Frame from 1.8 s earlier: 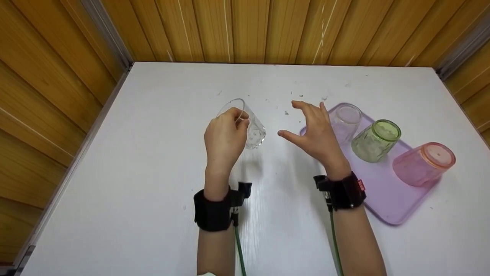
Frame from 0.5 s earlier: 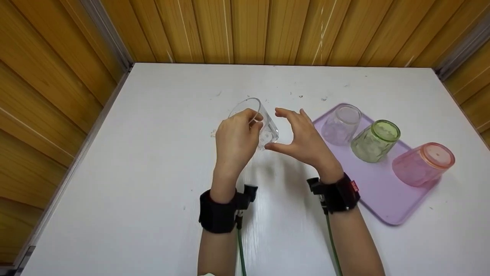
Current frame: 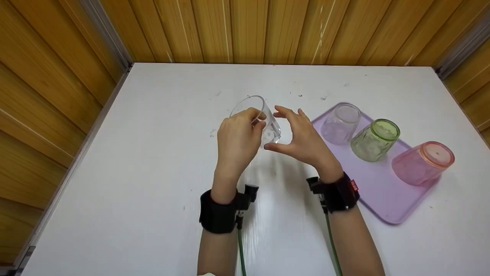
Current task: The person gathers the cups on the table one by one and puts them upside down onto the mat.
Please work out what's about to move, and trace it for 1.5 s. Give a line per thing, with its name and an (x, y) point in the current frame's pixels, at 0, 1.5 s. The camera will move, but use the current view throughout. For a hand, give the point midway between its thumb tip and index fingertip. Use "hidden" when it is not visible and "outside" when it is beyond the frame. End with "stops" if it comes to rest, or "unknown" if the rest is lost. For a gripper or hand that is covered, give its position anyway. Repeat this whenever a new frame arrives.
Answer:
clear faceted glass tumbler: (259, 122) (270, 119)

